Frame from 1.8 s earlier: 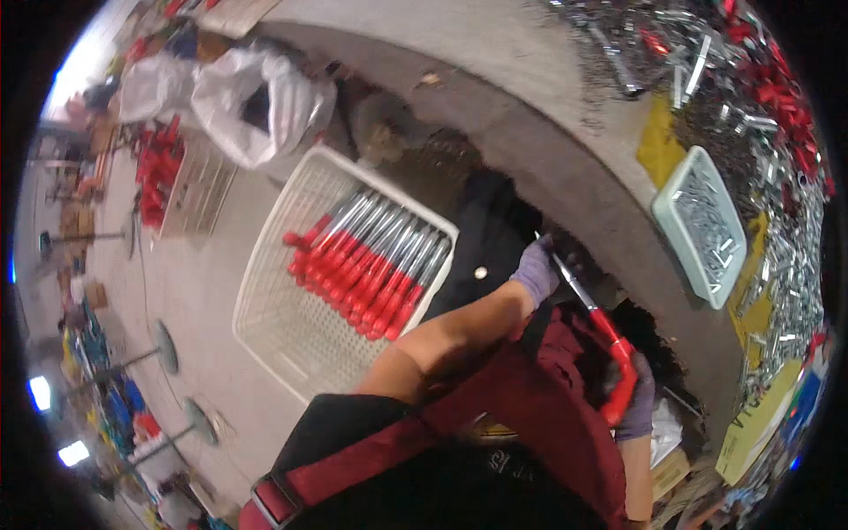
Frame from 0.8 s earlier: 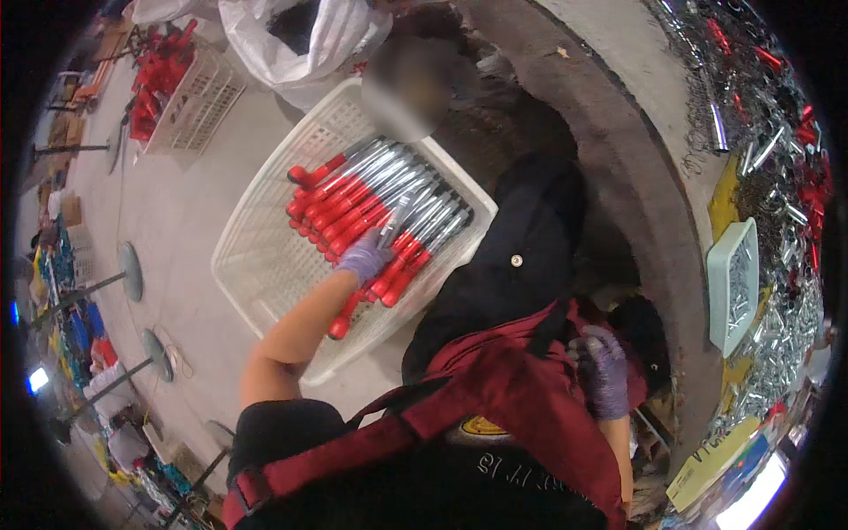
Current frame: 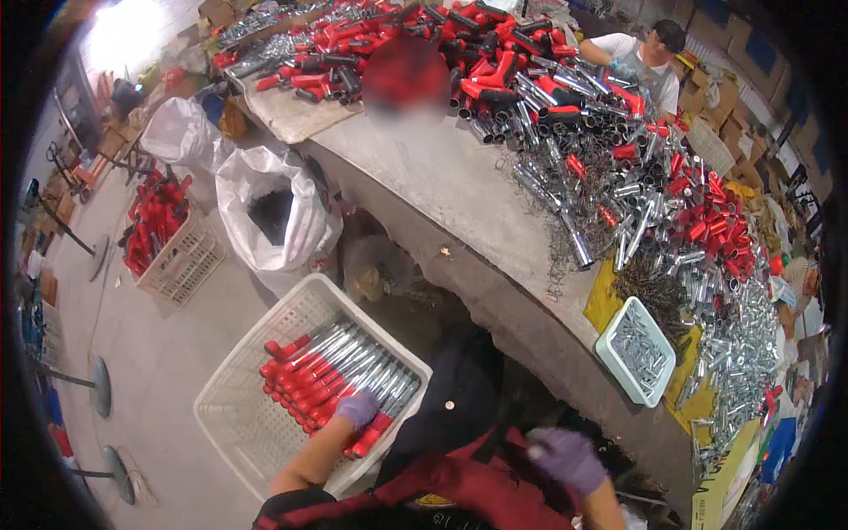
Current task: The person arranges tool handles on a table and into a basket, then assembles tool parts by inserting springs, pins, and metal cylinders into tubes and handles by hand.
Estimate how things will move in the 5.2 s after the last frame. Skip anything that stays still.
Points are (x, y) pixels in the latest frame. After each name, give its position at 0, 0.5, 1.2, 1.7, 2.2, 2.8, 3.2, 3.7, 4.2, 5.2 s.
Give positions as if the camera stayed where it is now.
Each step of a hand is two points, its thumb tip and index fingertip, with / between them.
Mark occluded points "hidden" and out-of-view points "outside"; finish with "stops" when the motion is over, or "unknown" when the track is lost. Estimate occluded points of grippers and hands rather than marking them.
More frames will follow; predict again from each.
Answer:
left hand: (377, 400)/(370, 400) (396, 185)/(384, 166) (385, 184)/(379, 167) (346, 114)/(334, 116) (338, 108)/(325, 104) (334, 108)/(310, 104) (323, 96)/(296, 107) (333, 97)/(310, 96) (343, 98)/(321, 107) (429, 163)/(405, 151)
right hand: (530, 453)/(534, 435) (553, 408)/(541, 379) (548, 171)/(532, 153) (414, 82)/(410, 75) (362, 76)/(363, 76) (349, 72)/(351, 72) (334, 74)/(346, 74) (336, 92)/(342, 95) (365, 109)/(369, 110) (475, 118)/(465, 112)

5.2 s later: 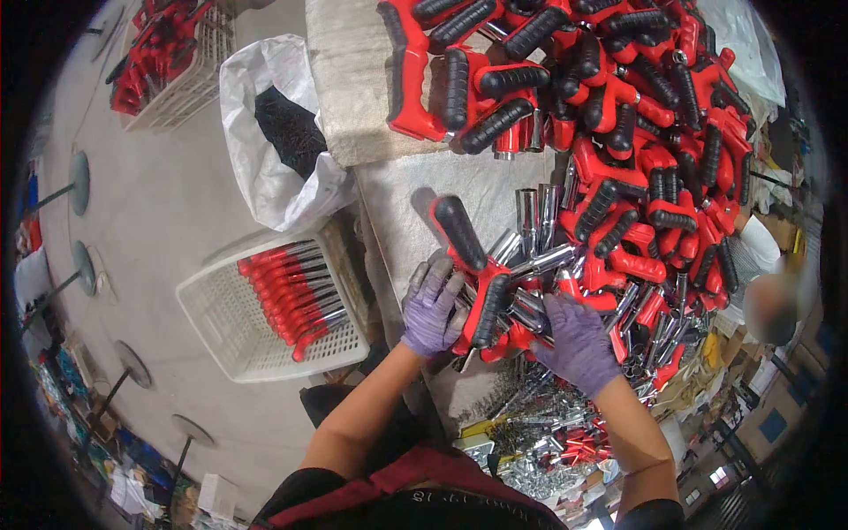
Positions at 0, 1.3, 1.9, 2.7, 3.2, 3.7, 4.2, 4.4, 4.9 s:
red pistol handle with black grip: (458, 236) (459, 187) stops
red pistol handle with black grip: (488, 305) (414, 239) stops
chrome tube: hidden hidden hidden (531, 52) (579, 311) hidden hidden hidden hidden
left hand: (464, 309)/(457, 270) (394, 248)/(370, 216) (371, 143)/(350, 107) (376, 142)/(356, 110) stops
right hand: (534, 332)/(545, 299) (572, 277)/(574, 215) (555, 138)/(555, 104) (504, 60)/(508, 25) (585, 308)/(583, 290) outside outside outside outside

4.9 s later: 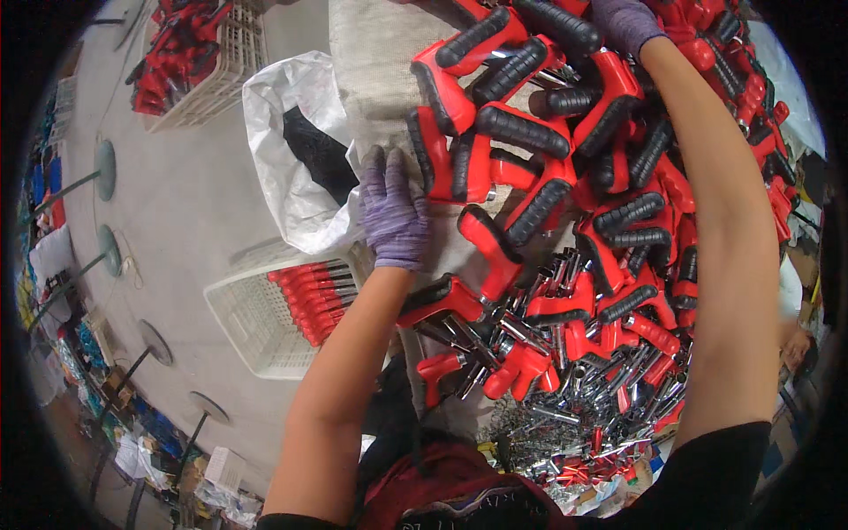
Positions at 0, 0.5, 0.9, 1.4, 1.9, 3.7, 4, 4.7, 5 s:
handful of chrome tubes: hidden (783, 102) (562, 419) hidden hidden hidden hidden hidden hidden
handful of chrome tubes: hidden hidden hidden hidden hidden (758, 67) (625, 375) hidden hidden
long chrome tube: hidden hidden hidden hidden hidden (526, 14) (526, 14) (526, 14) (396, 67)

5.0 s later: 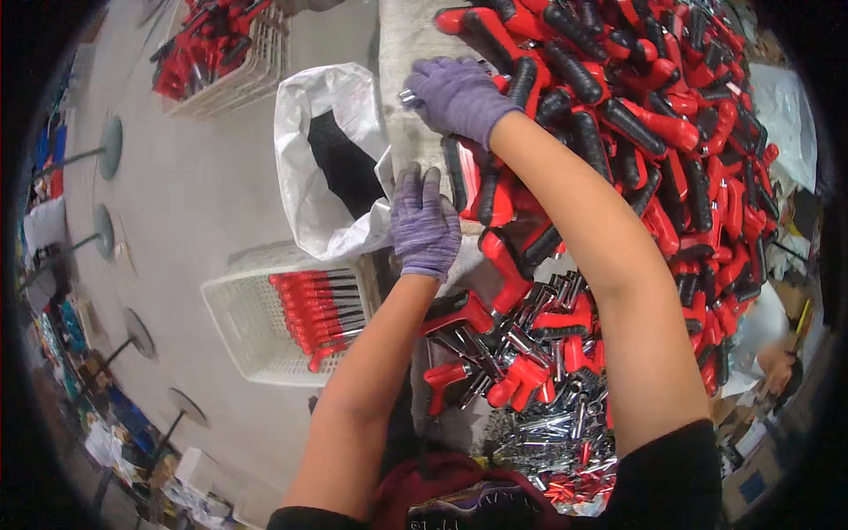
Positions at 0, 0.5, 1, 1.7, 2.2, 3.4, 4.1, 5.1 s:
long chrome tube: (431, 90) (550, 398) (564, 417) hidden hidden hidden hidden hidden
chrome tube: hidden hidden hidden (618, 85) (591, 407) hidden hidden hidden
right hand: (419, 102)/(413, 79) (542, 411)/(545, 397) (626, 218)/(620, 202) (623, 95)/(621, 75) (617, 415)/(621, 397) (616, 35)/(608, 18) (527, 5)/outside (571, 1)/outside

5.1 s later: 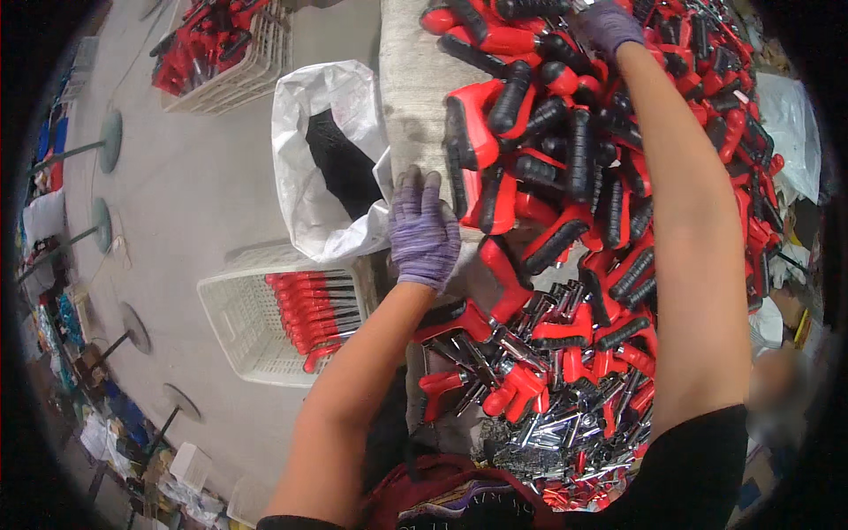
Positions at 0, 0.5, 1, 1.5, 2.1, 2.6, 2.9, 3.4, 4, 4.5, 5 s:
handful of chrome tubes: (580, 8) (586, 28) (639, 228) (619, 410) hidden hidden hidden hidden hidden hidden hidden
left hand: (452, 207)/(447, 172) (455, 208)/(447, 172) (449, 196)/(439, 162) (446, 186)/(433, 150) (436, 156)/(423, 123) (318, 361)/(322, 347) (350, 371)/(354, 359) (358, 335)/(368, 327) (391, 431)/(401, 422) (446, 505)/(461, 503) (493, 497)/(504, 496)
right hand: (596, 5)/(598, 1) (575, 33)/(556, 12) (711, 79)/(705, 65) (586, 432)/(610, 420) (564, 470)/(591, 468) (436, 500)/(439, 497) (401, 487)/(404, 486) (413, 483)/(416, 482) (463, 484)/(471, 482) (430, 496)/(437, 499) (420, 488)/(432, 490)

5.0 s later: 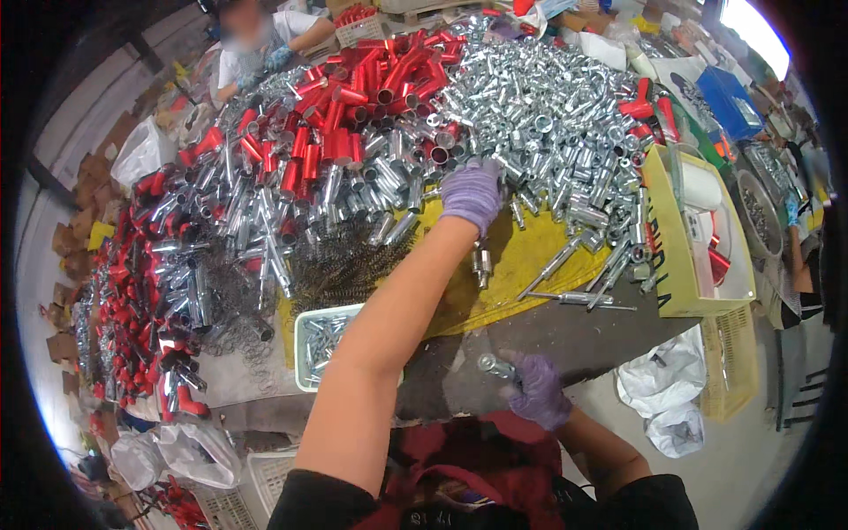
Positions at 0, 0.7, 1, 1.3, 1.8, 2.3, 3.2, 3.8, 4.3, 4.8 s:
slotted steel tube: (500, 368) (453, 384) (417, 400) (427, 326) (421, 378) (402, 418) (570, 402) (462, 426) (395, 403) (428, 399)
short steel cylinder: hidden hidden hidden (359, 411) (355, 405) (389, 407) (443, 408) hidden hidden hidden
left hand: (504, 190)/(491, 170) (440, 408)/(432, 353) (417, 416)/(397, 362) (386, 428)/(360, 353) (382, 418)/(339, 351) (409, 438)/(381, 364) (462, 416)/(453, 374) (466, 437)/(452, 382) (323, 397)/(297, 357) (431, 425)/(407, 380)
right hand: (496, 384)/(494, 354) (482, 378)/(479, 354) (444, 392)/(435, 376) (458, 345)/(452, 316) (450, 390)/(441, 358) (405, 434)/(386, 410) (573, 421)/(579, 395) (475, 433)/(461, 412) (429, 429)/(446, 399) (418, 410)/(439, 396)

